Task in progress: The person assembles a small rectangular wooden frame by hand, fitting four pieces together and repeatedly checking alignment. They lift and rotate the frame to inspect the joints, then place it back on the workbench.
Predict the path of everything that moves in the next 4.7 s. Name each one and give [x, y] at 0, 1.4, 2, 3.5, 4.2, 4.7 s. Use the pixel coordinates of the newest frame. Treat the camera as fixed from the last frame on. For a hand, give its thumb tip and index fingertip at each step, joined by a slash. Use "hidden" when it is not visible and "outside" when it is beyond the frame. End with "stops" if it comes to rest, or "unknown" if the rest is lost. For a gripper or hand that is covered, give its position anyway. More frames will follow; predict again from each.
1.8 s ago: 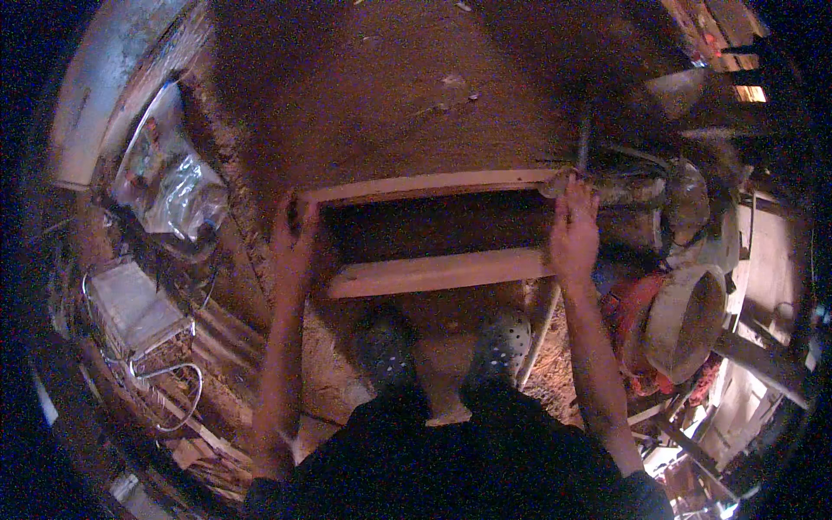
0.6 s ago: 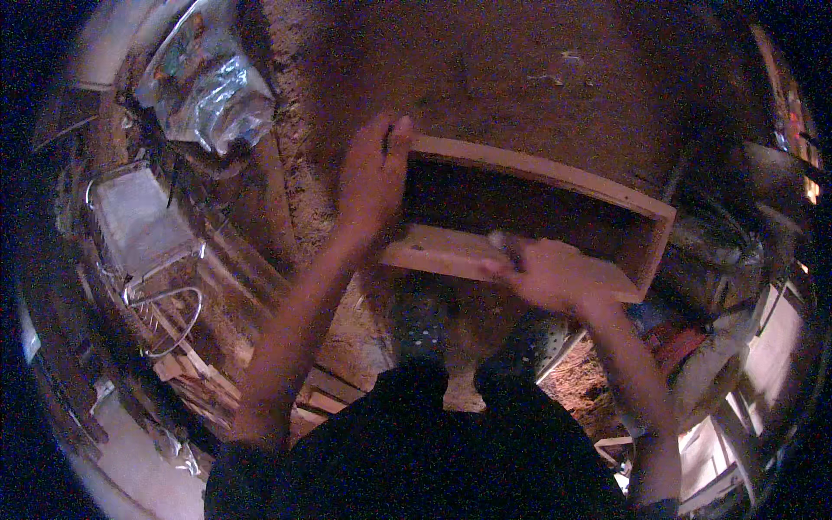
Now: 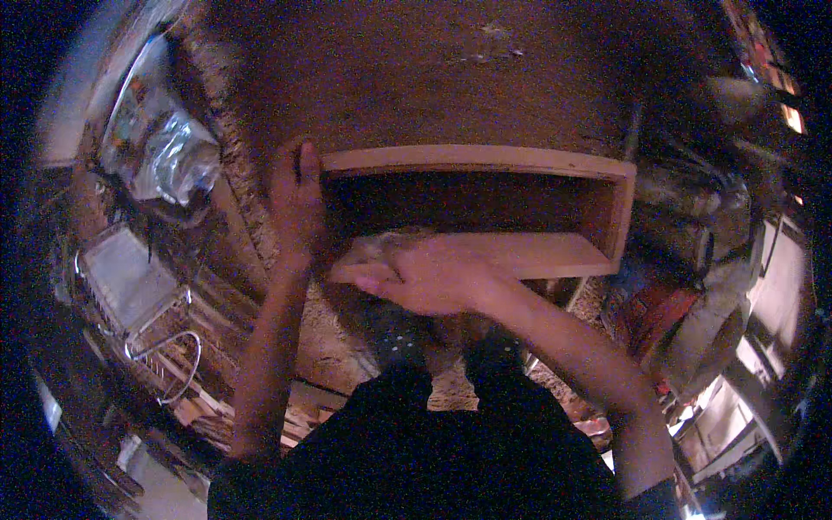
piece of sandpaper: [383, 247] [454, 243] [490, 239] [350, 204] [501, 184] [497, 180]
left hand: [309, 147]/[306, 142] [319, 160]/[305, 144] [328, 154]/[320, 148] [299, 161]/[317, 152] [303, 174]/[305, 152] [297, 172]/[306, 151]
right hand: [368, 289]/[385, 265] [424, 277]/[435, 244] [475, 267]/[485, 243] [345, 193]/[340, 210] [505, 179]/[498, 174] [529, 177]/[523, 170]

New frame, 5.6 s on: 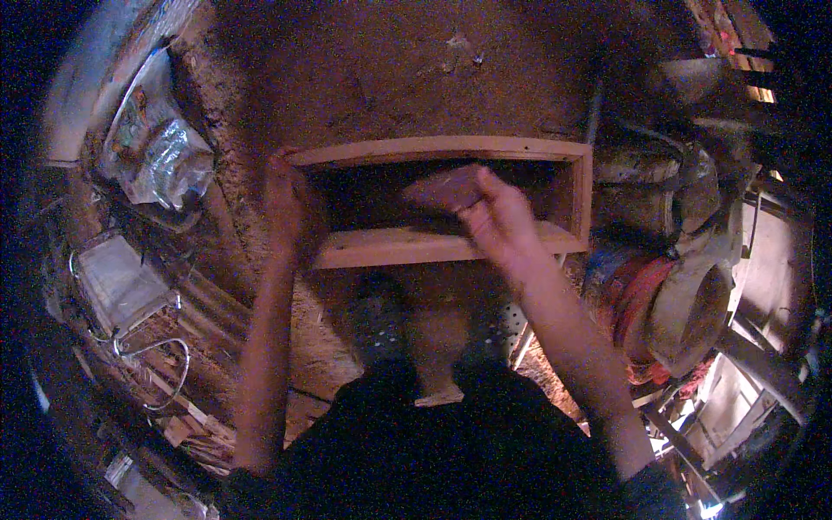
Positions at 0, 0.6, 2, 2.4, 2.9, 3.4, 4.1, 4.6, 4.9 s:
piece of sandpaper: [445, 190] [521, 216] [520, 198] [552, 205] [552, 204] [550, 217] [553, 234] [609, 211] [599, 205]
left hand: [284, 163]/[292, 150] [298, 162]/[298, 150] [293, 152]/[299, 148] [297, 152]/[300, 148] [307, 152]/[300, 147] [309, 155]/[302, 147] [301, 161]/[296, 155] stops
right hand: [490, 168]/[470, 169] [535, 231]/[533, 214] [519, 208]/[520, 193] [555, 206]/[564, 210] [561, 204]/[566, 205] [541, 223]/[549, 224] [571, 236]/[565, 223] [606, 222]/[619, 191] [563, 225]/[587, 191]

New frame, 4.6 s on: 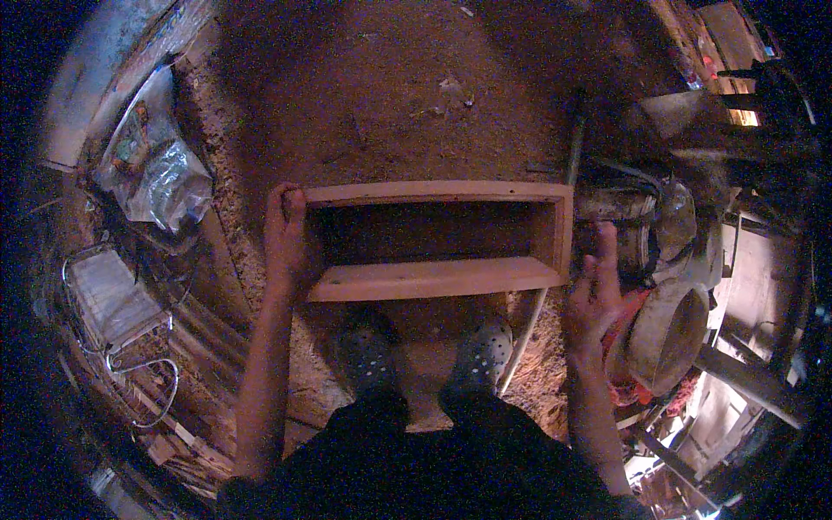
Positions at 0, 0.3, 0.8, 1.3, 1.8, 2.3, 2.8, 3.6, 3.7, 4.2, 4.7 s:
piece of sandpaper: [588, 247] [579, 240] [576, 181] [577, 269] [575, 175] [579, 243] [563, 212] [504, 178] [463, 174] [415, 180] [448, 198]
left hand: [297, 193]/[294, 189] [298, 193]/[290, 189] [294, 191]/[292, 186] [296, 192]/[289, 185] [296, 193]/[286, 188] [298, 189]/[294, 185] [300, 190]/[297, 189] [291, 192]/[296, 185] [294, 195]/[295, 186] [405, 200]/[400, 160] [446, 211]/[439, 171]
right hand: [585, 257]/[598, 228] [545, 260]/[568, 227] [546, 201]/[564, 167] [540, 281]/[569, 253] [538, 189]/[561, 161] [546, 254]/[572, 225] [558, 224]/[574, 193] [504, 225]/[486, 175] [464, 232]/[436, 179] [423, 241]/[399, 213] [554, 229]/[546, 211]

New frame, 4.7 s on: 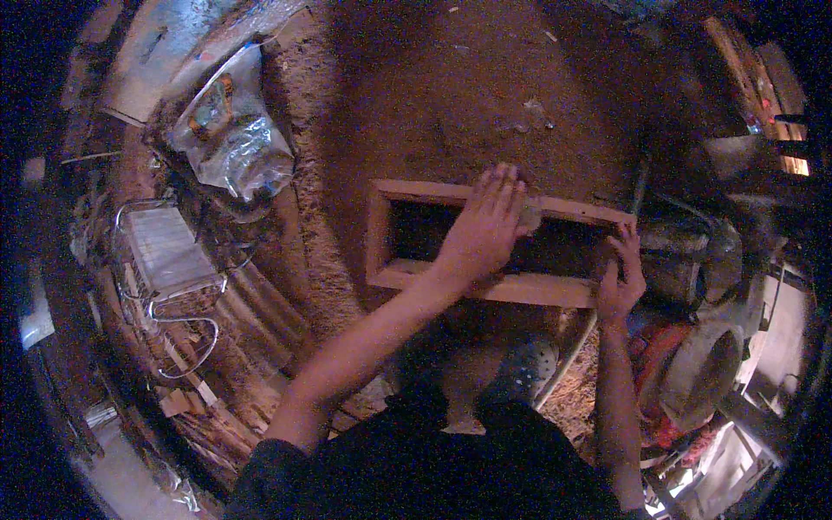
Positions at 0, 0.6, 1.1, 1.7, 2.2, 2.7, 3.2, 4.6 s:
piece of sandpaper: [523, 212] [397, 190] [376, 204] [375, 244] [371, 291] [369, 275] [375, 214] [493, 279]
left hand: [520, 224]/[517, 185] [404, 203]/[394, 173] [377, 199]/[388, 198] [385, 229]/[391, 244] [388, 277]/[366, 265] [373, 258]/[370, 259] [379, 214]/[365, 216] [493, 330]/[501, 307]
right hand: [613, 256]/[608, 238] [615, 252]/[611, 236] [618, 251]/[615, 234] [619, 249]/[617, 232] [618, 252]/[615, 236] [618, 252]/[615, 236] [617, 251]/[614, 236] [505, 305]/[504, 273]

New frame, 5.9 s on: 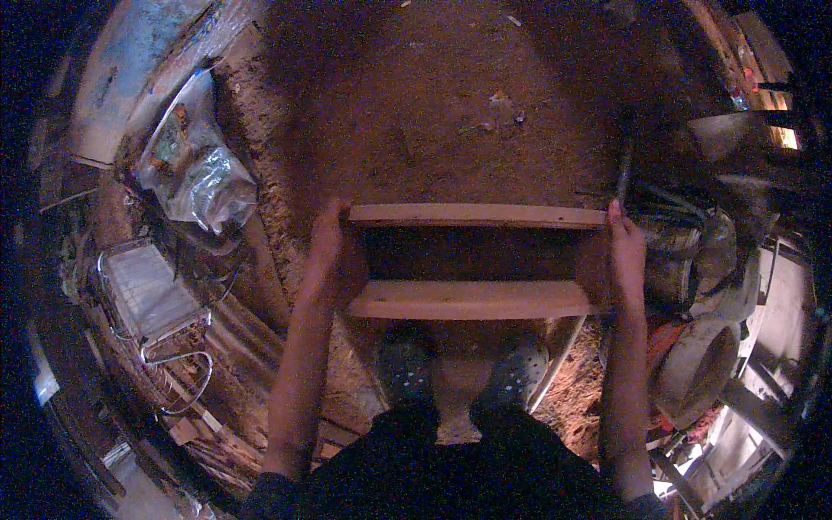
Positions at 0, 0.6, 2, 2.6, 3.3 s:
rectangular wooden box frame: [476, 260] [472, 288] [473, 254] [464, 260] [469, 262]
piece of sandpaper: [616, 218] hidden hidden [602, 257] [358, 259]
left hand: [340, 202]/[360, 201] [332, 289]/[324, 254] [312, 244]/[316, 218] [332, 243]/[320, 223] [329, 241]/[322, 217]
right hand: [609, 203]/[602, 225] [630, 255]/[628, 251] [630, 256]/[614, 255] [577, 282]/[611, 245] [355, 318]/[356, 258]

